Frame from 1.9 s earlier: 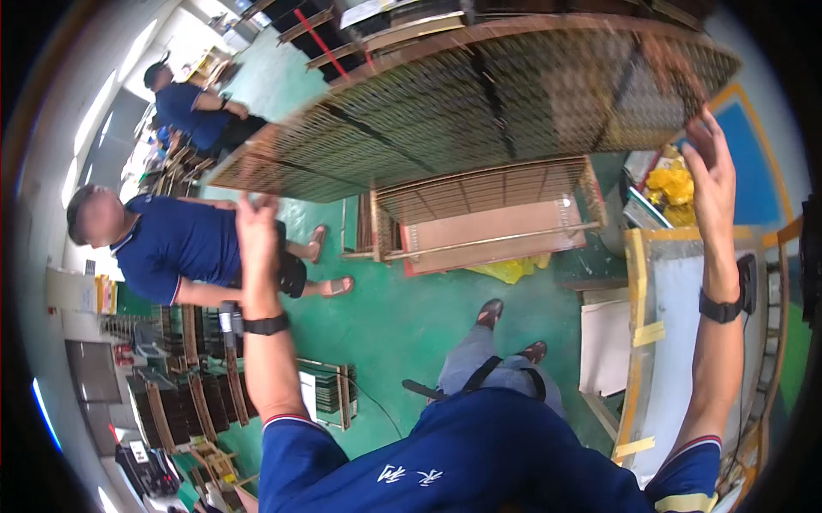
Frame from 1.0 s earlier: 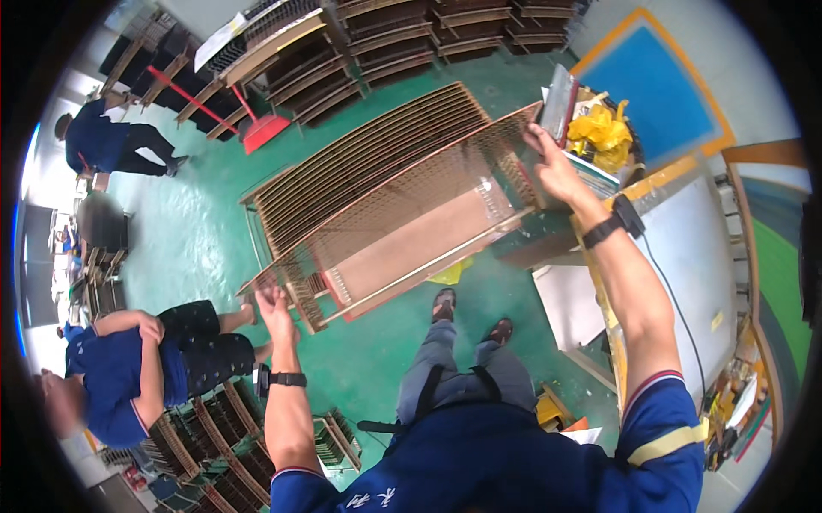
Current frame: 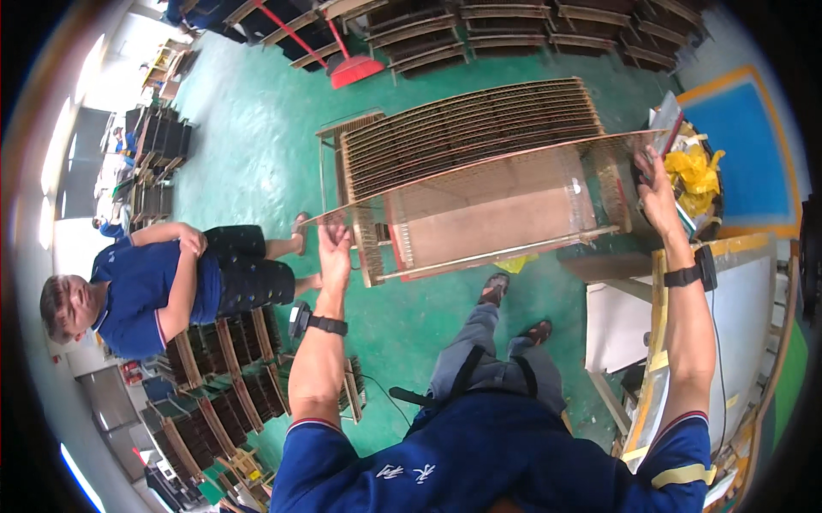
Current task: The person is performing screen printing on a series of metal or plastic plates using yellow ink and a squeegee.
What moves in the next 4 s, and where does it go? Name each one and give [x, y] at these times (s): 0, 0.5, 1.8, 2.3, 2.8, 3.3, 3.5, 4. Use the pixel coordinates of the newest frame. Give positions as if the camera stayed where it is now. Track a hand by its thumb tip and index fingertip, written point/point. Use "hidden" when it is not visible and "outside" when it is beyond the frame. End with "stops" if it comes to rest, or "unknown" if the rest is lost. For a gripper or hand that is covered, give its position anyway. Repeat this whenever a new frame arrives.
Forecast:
black circuit panel: [485, 186] [493, 182] hidden hidden hidden [495, 201] stops
black circuit panel: hidden hidden outside outside outside [681, 423] [705, 391] [701, 361]
left hand: [345, 239]/[323, 218] [339, 244]/[327, 225] [565, 384]/[574, 371] [562, 484]/[567, 479] outside/[603, 512] [672, 378]/[677, 381] [613, 379]/[624, 369] [621, 396]/[645, 387]
right hand: [642, 190]/[643, 145] [621, 186]/[624, 147] outside outside outside [654, 467]/[649, 459] [685, 437]/[683, 430] [686, 409]/[682, 404]

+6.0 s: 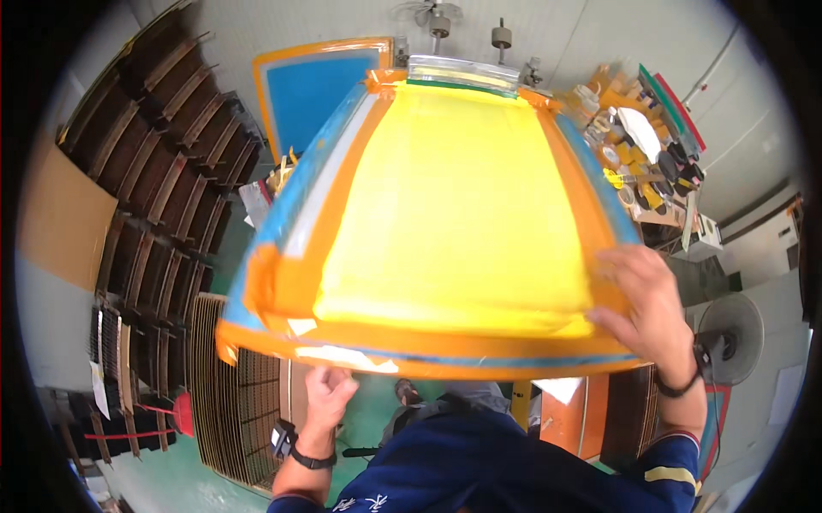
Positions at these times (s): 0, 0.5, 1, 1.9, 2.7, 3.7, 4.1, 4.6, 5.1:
metal-handled squeegee: [462, 76] [462, 76] [463, 85] [459, 257] [448, 346] [468, 187] [470, 108] [474, 79] [474, 72]
left hand: [359, 375]/[356, 348] [364, 383]/[362, 379] [360, 406]/[355, 403] [371, 371]/[372, 369] [365, 343]/[380, 331] [395, 177]/[409, 174] [409, 104]/[419, 102] [380, 98]/[388, 73] [279, 338]/[291, 355]
right hand: [603, 304]/[620, 263] [522, 136]/[521, 117] [491, 98]/[484, 90] [498, 267]/[486, 258] [529, 355]/[524, 353] [529, 210]/[525, 211] [524, 124]/[519, 117] [495, 62]/[494, 52] [561, 269]/[561, 244]

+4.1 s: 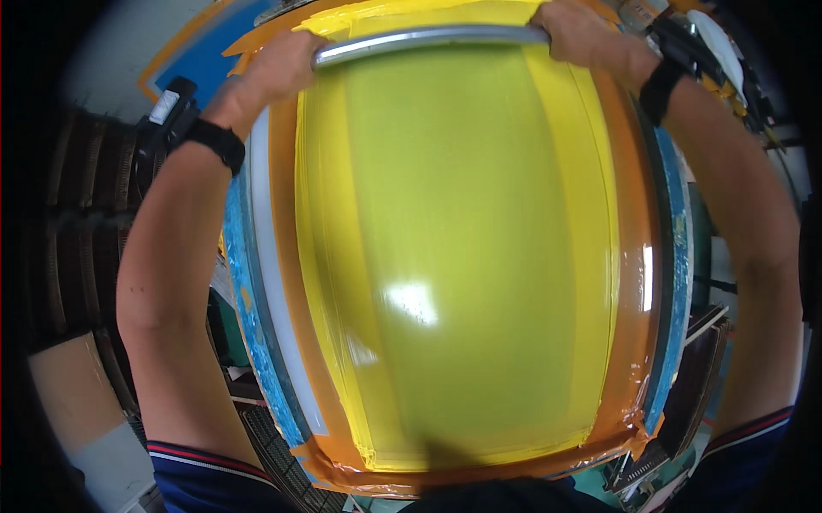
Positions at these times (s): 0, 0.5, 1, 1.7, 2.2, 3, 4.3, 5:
black circuit panel: hidden hidden hidden [463, 346] [463, 346] [357, 409] [292, 499] [290, 507]
metal-handled squeegee: [430, 37] outside outside hidden hidden hidden hidden hidden
left hand: [309, 67]/[330, 52] [233, 107]/[220, 53] [295, 450]/[316, 449] [372, 425]/[374, 397] [378, 405]/[383, 379] [249, 470]/[273, 442] outside/[281, 507] outside
right hand: [549, 42]/[535, 30] outside [636, 435]/[650, 413] unknown

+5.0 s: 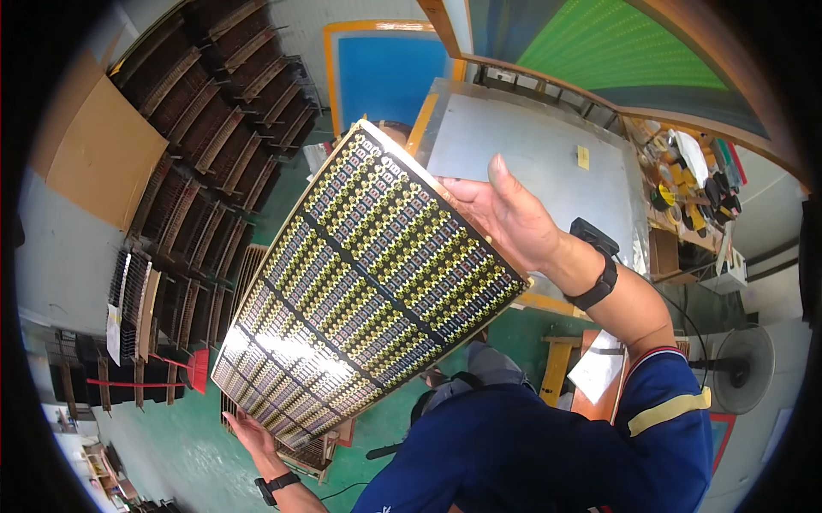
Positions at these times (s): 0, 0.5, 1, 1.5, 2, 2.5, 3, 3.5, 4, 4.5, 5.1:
black circuit panel: [357, 286] [356, 288] [350, 297] [346, 301] [345, 304] [341, 318] [346, 327] [274, 342] [280, 358] [292, 365] [295, 361]
left hand: [223, 414]/[238, 400] [224, 420]/[236, 405] [226, 427]/[238, 412] [226, 435]/[234, 422] [226, 439]/[235, 426] [225, 443]/[239, 427] [220, 457]/[235, 442] [212, 482]/[210, 466] [283, 464]/[265, 470] [266, 484]/[267, 476] [259, 467]/[262, 467]

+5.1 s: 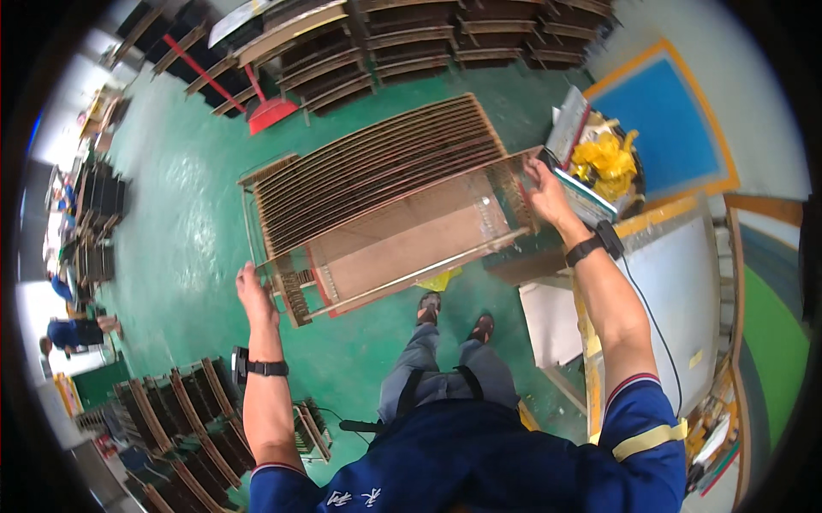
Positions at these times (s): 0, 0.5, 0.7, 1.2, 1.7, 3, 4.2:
black circuit panel: [398, 221] [393, 225] [446, 235] stops
black circuit panel: hidden hidden hidden outside outside [625, 471] [665, 355]
left hand: [248, 264]/[248, 262] [273, 256]/[267, 262] [274, 279]/[261, 272] [455, 304]/[457, 294] [522, 420]/[524, 408] [623, 382]/[632, 376] [567, 383]/[589, 371]
right hand: [534, 192]/[529, 159] [533, 184]/[531, 171] [562, 181]/[562, 158] [588, 435]/[604, 428] outside [603, 475]/[593, 466] [641, 393]/[635, 389]

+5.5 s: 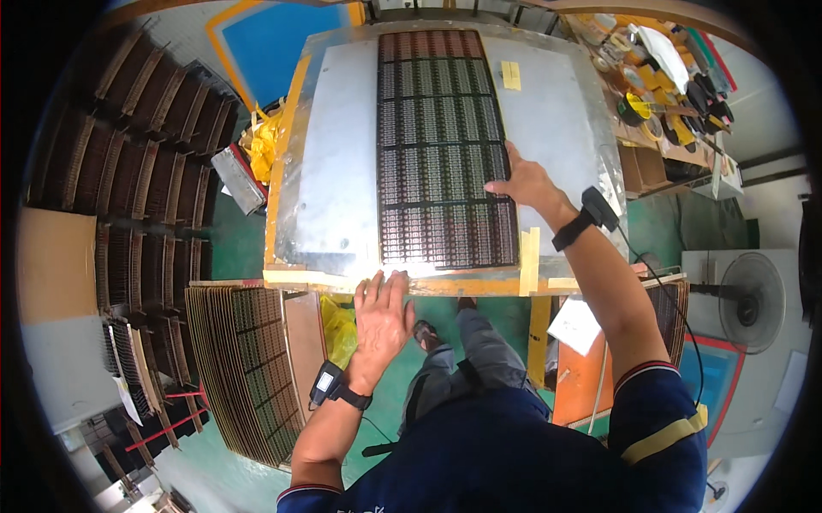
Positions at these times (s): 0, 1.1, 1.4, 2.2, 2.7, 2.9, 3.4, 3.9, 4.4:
orange-framed printing screen with yellow ink: hidden outside [496, 0] [427, 155] [429, 152] [439, 153] [439, 156] [445, 168] [440, 188]
metal-handled squeegee: hidden hidden hidden outside [438, 16] [417, 3] [430, 47] [452, 293] [438, 354]
left hand: [408, 302]/[401, 274] [367, 323]/[346, 297] [344, 330]/[324, 298] [354, 364]/[357, 359] [353, 390]/[350, 379] [353, 399]/[351, 390] [348, 379]/[339, 362] [341, 349]/[346, 345] [346, 347]/[349, 331]
right hand: [493, 188]/[511, 144] outside unknown

